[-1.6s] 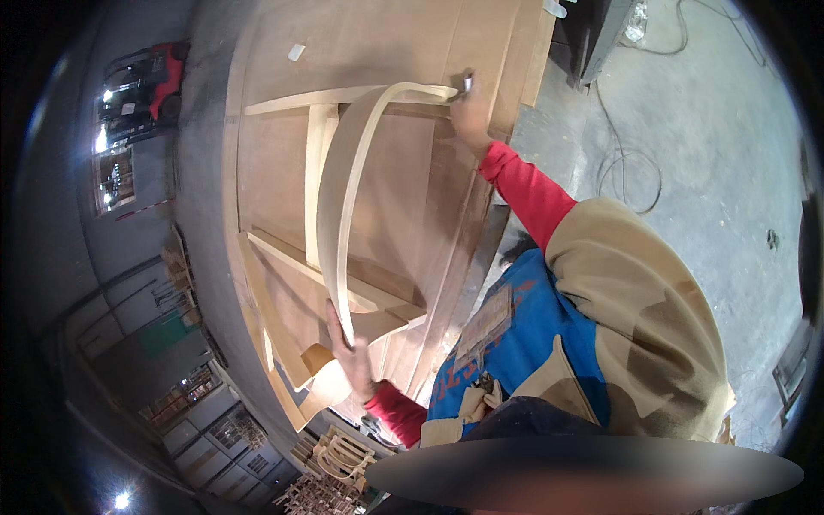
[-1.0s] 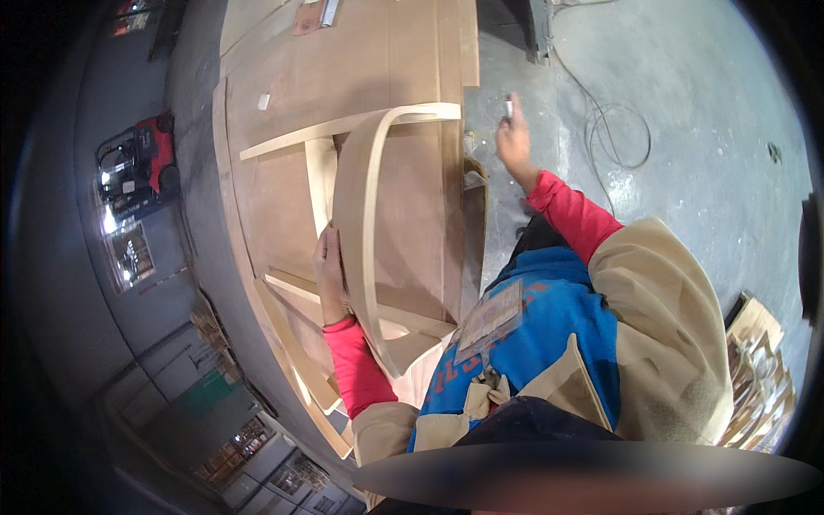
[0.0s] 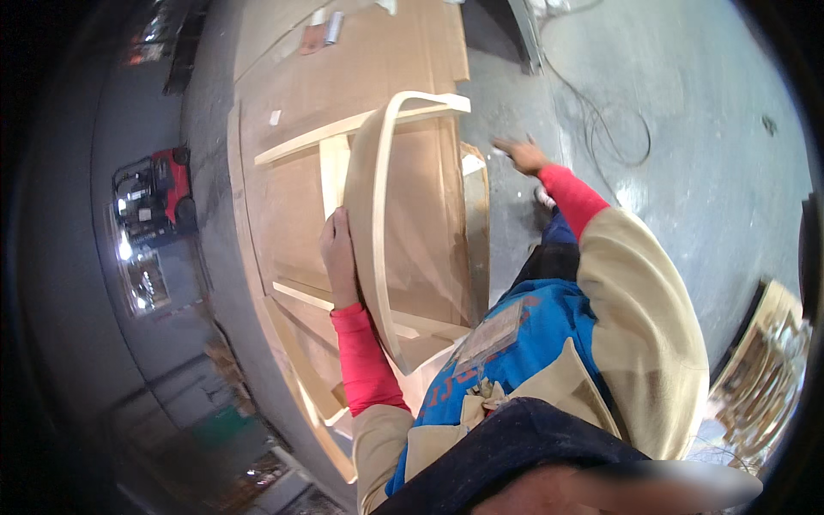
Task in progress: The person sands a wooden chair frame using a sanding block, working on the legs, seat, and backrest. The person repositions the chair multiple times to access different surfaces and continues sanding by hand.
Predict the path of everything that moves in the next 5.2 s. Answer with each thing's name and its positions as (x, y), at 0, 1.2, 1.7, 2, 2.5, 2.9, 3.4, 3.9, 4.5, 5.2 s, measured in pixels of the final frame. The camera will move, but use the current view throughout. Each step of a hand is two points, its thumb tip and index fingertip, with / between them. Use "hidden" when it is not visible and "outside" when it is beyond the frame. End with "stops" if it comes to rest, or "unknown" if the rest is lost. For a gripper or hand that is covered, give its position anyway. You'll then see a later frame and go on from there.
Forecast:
wooden chair frame with curved backrest: (359, 212) (390, 212) (387, 215) (385, 216) (385, 216) (386, 216) (386, 224) (390, 236) (407, 193) (407, 190)
folded white sandpaper: (502, 148) (447, 86) (433, 89) (457, 90) (477, 160) hidden hidden hidden (440, 135) (445, 126)
left hand: (340, 213)/(346, 209) (399, 311)/(379, 319) (397, 317)/(379, 325) (399, 292)/(372, 302) (485, 145)/(475, 147) (441, 121)/(431, 130) (437, 117)/(430, 122) (441, 123)/(436, 136) (440, 120)/(437, 137) (448, 113)/(452, 125)
right hand: (510, 151)/(497, 132) (448, 108)/(448, 100) (438, 111)/(435, 103) (463, 104)/(460, 101) (485, 112)/(479, 129) (378, 108)/(372, 120) (377, 117)/(371, 137) (374, 114)/(368, 134) (380, 118)/(368, 136) (383, 114)/(372, 133)

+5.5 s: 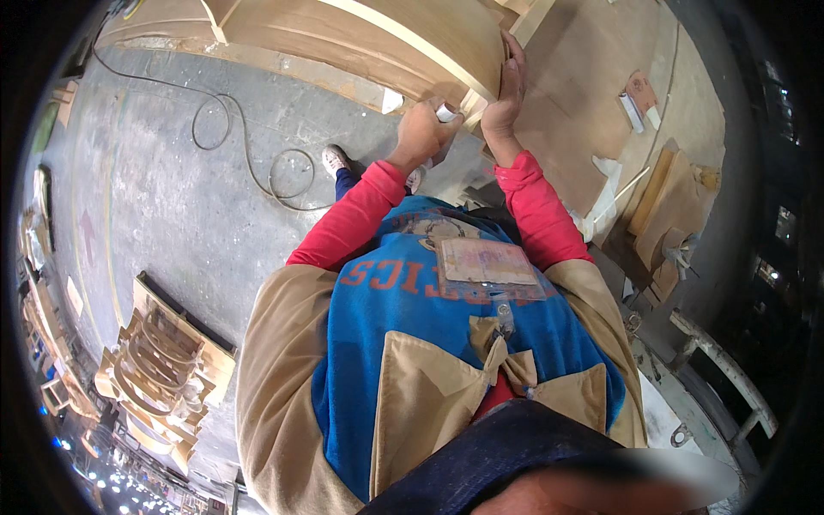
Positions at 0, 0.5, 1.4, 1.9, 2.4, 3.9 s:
wooden chair frame with curved backrest: (431, 15) (434, 14) outside outside outside outside
folded white sandpaper: (447, 113) (403, 134) (450, 134) (524, 33) outside outside
left hand: (466, 113)/(452, 103) (436, 132)/(424, 124) (392, 79)/(395, 14) (459, 65)/(485, 17) outside outside
right hand: (513, 64)/(504, 38) (515, 61)/(506, 35) (498, 137)/(450, 47) (523, 45)/(503, 15) outside outside

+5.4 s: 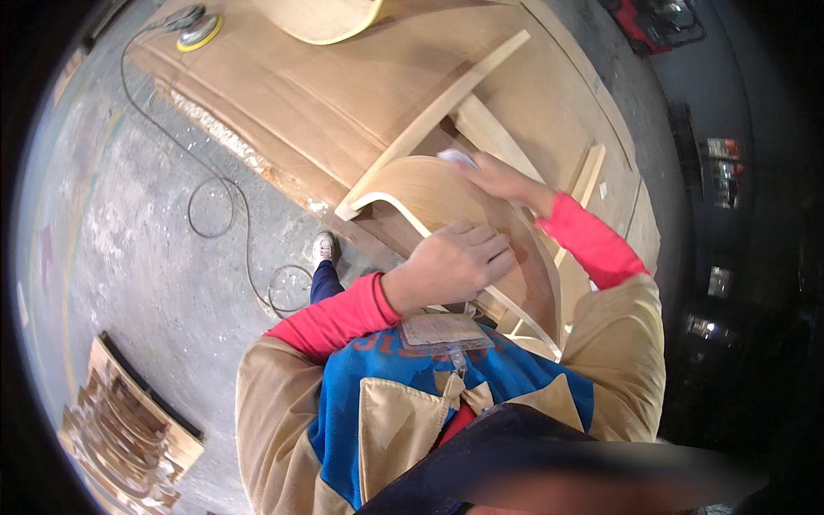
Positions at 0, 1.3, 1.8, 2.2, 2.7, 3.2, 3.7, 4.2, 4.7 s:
wooden chair frame with curved backrest: (496, 200) (439, 192) (430, 181) (447, 178) (479, 186) (509, 200) (516, 199) (528, 198) (525, 199)
folded white sandpaper: (457, 160) (546, 298) (547, 274) (545, 289) (510, 183) (507, 196) (429, 138) (407, 135) (403, 146)
left hand: (486, 274)/(501, 255) (457, 194)/(469, 179) (442, 165)/(455, 149) (449, 169)/(465, 146) (386, 150)/(393, 124) (396, 161)/(391, 137) (396, 166)/(382, 125) (398, 169)/(389, 130) (397, 168)/(392, 141)
right hand: (456, 169)/(455, 174) (552, 299)/(535, 289) (551, 283)/(538, 276) (547, 292)/(537, 284) (504, 190)/(488, 155) (504, 196)/(470, 170) (415, 142)/(400, 145) (394, 145)/(395, 149) (395, 142)/(397, 152)

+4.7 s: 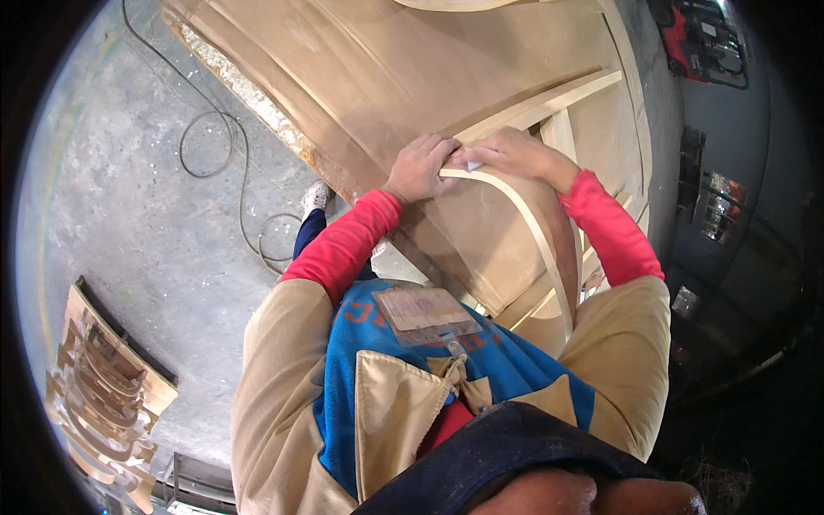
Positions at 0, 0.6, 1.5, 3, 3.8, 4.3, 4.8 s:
wooden chair frame with curved backrest: (548, 209) (550, 211) (535, 214) (573, 284) (567, 279) (560, 248) (569, 250)
folded white sandpaper: (475, 161) (493, 159) (544, 251) (548, 339) (573, 320) (541, 311) (547, 317)
left hand: (454, 172)/(458, 144) (455, 174)/(458, 146) (434, 157)/(437, 129) (577, 308)/(576, 280) (570, 326)/(574, 314) (537, 318)/(530, 313) (542, 327)/(536, 313)
right hand: (472, 157)/(464, 161) (489, 161)/(478, 161) (509, 255)/(518, 232) (552, 343)/(557, 329) (499, 322)/(521, 312) (476, 292)/(503, 291) (479, 294)/(507, 292)

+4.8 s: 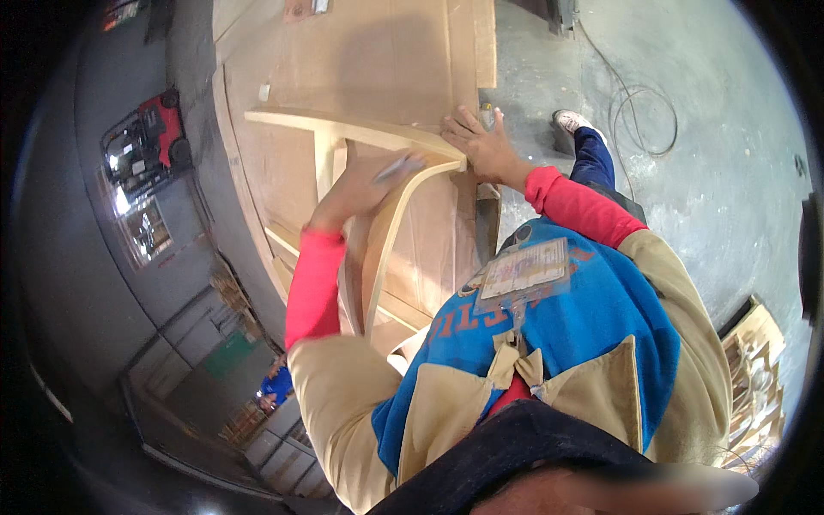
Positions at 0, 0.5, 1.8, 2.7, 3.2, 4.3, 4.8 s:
wooden chair frame with curved backrest: (350, 219) (355, 215) (367, 223) (343, 263) (352, 268) (355, 277) (357, 245)
folded white sandpaper: (397, 167) (420, 164) (359, 335) (401, 218) (358, 288) (361, 318) (352, 311)
left hand: (409, 169)/(413, 162) (432, 171)/(433, 164) (365, 336)/(366, 312) (406, 267)/(389, 251) (371, 302)/(373, 303) (365, 328)/(371, 316) (354, 318)/(356, 301)
right hand: (478, 165)/(446, 135) (472, 168)/(445, 136) (478, 167)/(449, 130) (412, 200)/(360, 220) (411, 182)/(359, 200) (345, 243)/(346, 206) (407, 135)/(407, 121)

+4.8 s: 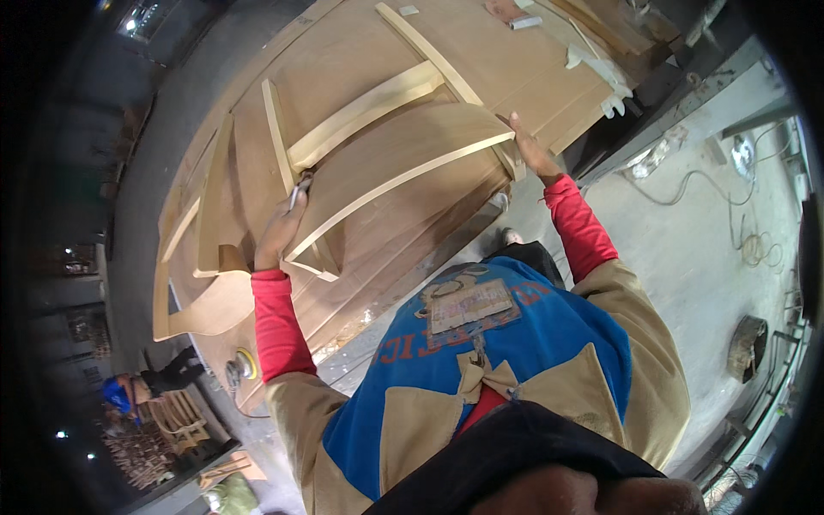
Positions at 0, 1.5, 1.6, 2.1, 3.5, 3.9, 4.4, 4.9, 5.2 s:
wooden chair frame with curved backrest: (384, 142) (400, 141) (406, 130) (389, 148) (385, 154) (390, 137) (340, 176) (326, 176) (343, 166)
folded white sandpaper: (300, 191) (495, 155) (514, 184) (382, 179) (515, 157) (296, 235) (326, 188) (292, 247) (285, 231)
left hand: (302, 196)/(307, 189) (495, 159)/(497, 153) (500, 175)/(498, 175) (393, 187)/(387, 160) (500, 166)/(503, 141) (302, 241)/(300, 240) (331, 208)/(324, 194) (288, 249)/(300, 244) (281, 231)/(296, 226)
right hand: (510, 120)/(498, 118) (489, 189)/(495, 142) (484, 191)/(492, 141) (485, 193)/(486, 154) (492, 190)/(491, 152) (489, 164)/(473, 134) (430, 174)/(419, 150) (370, 189)/(367, 161) (441, 133)/(440, 126)

